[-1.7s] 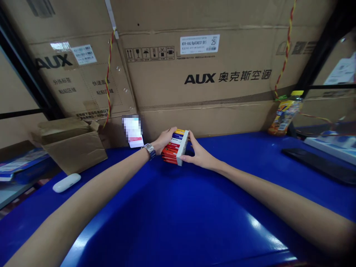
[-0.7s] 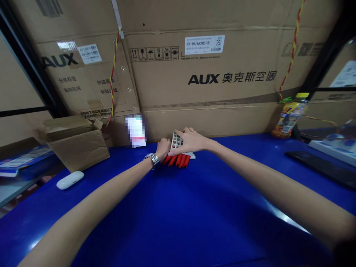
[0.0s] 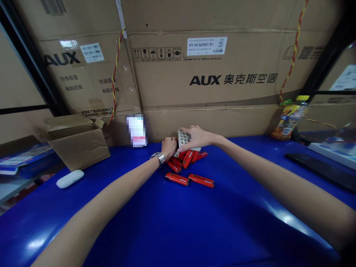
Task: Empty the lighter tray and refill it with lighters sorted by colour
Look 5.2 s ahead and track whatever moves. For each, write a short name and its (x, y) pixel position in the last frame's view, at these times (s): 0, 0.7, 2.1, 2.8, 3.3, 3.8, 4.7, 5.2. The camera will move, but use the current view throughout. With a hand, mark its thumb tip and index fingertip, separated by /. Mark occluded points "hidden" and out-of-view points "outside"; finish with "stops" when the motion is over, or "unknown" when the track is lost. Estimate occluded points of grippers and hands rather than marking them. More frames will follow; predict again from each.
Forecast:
grey slotted lighter tray: (184, 139) (194, 136) (152, 178) (180, 168) (177, 168) stops
red lighter: hidden (211, 157) (209, 156) (185, 140) (183, 141) (183, 153) (189, 155) (189, 156)
right hand: (179, 151)/(180, 135) (191, 145)/(187, 129) (203, 161)/(203, 159) (191, 140)/(193, 137) (182, 147)/(181, 143) (179, 156)/(182, 154) (187, 142)/(190, 158) (188, 145)/(189, 159)

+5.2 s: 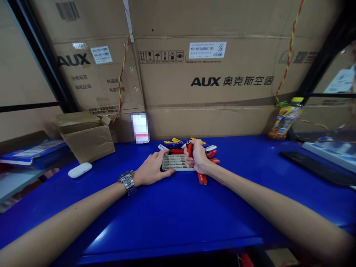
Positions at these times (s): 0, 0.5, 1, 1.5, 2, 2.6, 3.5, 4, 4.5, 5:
red lighter: (190, 151) (179, 157) (161, 148) (163, 151) (161, 152) (161, 152) (164, 153) stops
red lighter: (202, 178) (202, 178) (202, 178) (202, 178) (203, 176) (194, 151) (191, 151) (194, 147) (193, 147) (182, 151)
left hand: (175, 170)/(171, 153) (175, 160)/(173, 154) (163, 147)/(164, 149) (164, 152)/(163, 155) (162, 153)/(160, 156) (163, 153)/(160, 156) (166, 154)/(165, 156) (167, 154)/(165, 155) (166, 154)/(164, 156) (169, 157)/(165, 159)
right hand: (189, 141)/(189, 153) (180, 140)/(171, 147) (176, 167)/(175, 162) (177, 167)/(175, 165) (196, 174)/(205, 170) (193, 151)/(199, 154) (185, 141)/(191, 151) (183, 143)/(190, 151) (183, 145)/(192, 151) (177, 150)/(178, 150)

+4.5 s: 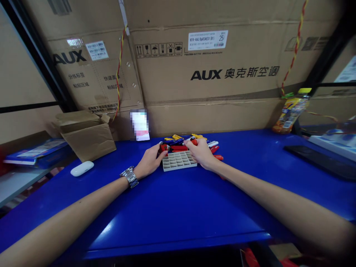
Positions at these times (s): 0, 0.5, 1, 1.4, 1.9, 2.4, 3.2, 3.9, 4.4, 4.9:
red lighter: (194, 143) (183, 147) (170, 151) (166, 151) (165, 151) (166, 151) (166, 150) (166, 150) (166, 150) hidden
red lighter: (217, 158) (217, 158) (217, 158) (215, 158) (211, 157) (206, 152) (188, 143) (193, 145) (194, 142) (178, 148)
left hand: (167, 151)/(164, 153) (169, 154)/(165, 156) (169, 155)/(170, 152) (164, 151)/(163, 152) (162, 152)/(161, 154) (164, 152)/(162, 153) (164, 152)/(163, 154) (165, 152)/(163, 154) (166, 152)/(162, 154) (173, 159)/(168, 160)
right hand: (183, 141)/(192, 148) (176, 146)/(178, 147) (174, 152)/(170, 152) (184, 143)/(181, 144) (211, 156)/(209, 156) (205, 155)/(209, 155) (183, 140)/(184, 146) (185, 138)/(195, 146) (184, 142)/(195, 150) (173, 150)/(173, 152)

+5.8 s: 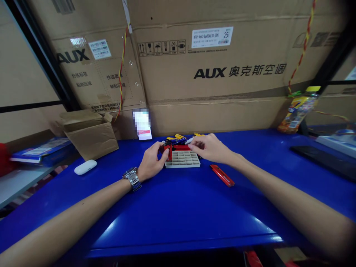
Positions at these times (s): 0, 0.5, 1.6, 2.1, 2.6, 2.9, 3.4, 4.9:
red lighter: (222, 175) (224, 176) (203, 141) (203, 141) (179, 152) (174, 151) stops
left hand: (167, 150)/(167, 149) (167, 150)/(165, 153) (171, 152)/(166, 158) (171, 152)/(164, 158) (176, 159)/(172, 159) (173, 156)/(168, 159) (167, 154)/(165, 157) (174, 160)/(168, 162)
right hand: (190, 146)/(192, 151) (208, 173)/(224, 169) (191, 141)/(200, 147) (190, 138)/(198, 146) (177, 148)/(175, 149) (175, 152)/(170, 149) (183, 151)/(178, 152) (186, 150)/(188, 151)

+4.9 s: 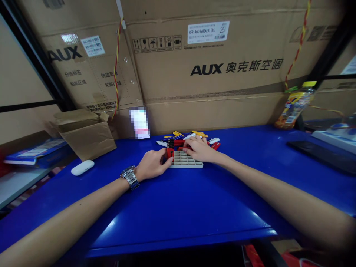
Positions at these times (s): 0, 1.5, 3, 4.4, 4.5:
grey slotted lighter tray: (186, 159) (184, 155) (179, 159) (182, 157) (182, 157)
red lighter: (187, 147) (195, 139) (169, 151) (168, 154) (168, 154)
left hand: (172, 158)/(166, 161) (170, 155)/(164, 158) (162, 152)/(163, 154) (173, 161)/(172, 142) (173, 161)/(171, 142)
right hand: (184, 148)/(185, 149) (195, 131)/(195, 140) (176, 149)/(180, 158) (199, 148)/(196, 146) (198, 145)/(195, 144)

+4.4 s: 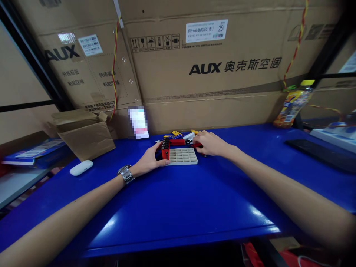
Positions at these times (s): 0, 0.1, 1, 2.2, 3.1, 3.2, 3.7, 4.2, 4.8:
grey slotted lighter tray: (181, 156) (181, 156) (182, 156) (182, 155) (183, 155) (183, 155) (187, 161) (188, 161) (185, 159)
red lighter: (197, 145) (198, 145) (196, 138) (197, 135) (197, 135) (194, 135) (178, 145) stops
left hand: (172, 160)/(171, 141) (172, 161)/(170, 142) (172, 161)/(169, 143) (173, 161)/(170, 141) (173, 161)/(171, 141) (174, 161)/(171, 141) (176, 167)/(172, 145) (176, 167)/(173, 144) (175, 163)/(168, 143)
right hand: (198, 147)/(195, 146) (197, 145)/(194, 144) (186, 138)/(194, 144) (195, 124)/(196, 137) (196, 123)/(196, 138) (191, 125)/(191, 137) (179, 142)/(186, 149) (178, 144)/(186, 149) (186, 142)/(182, 138)

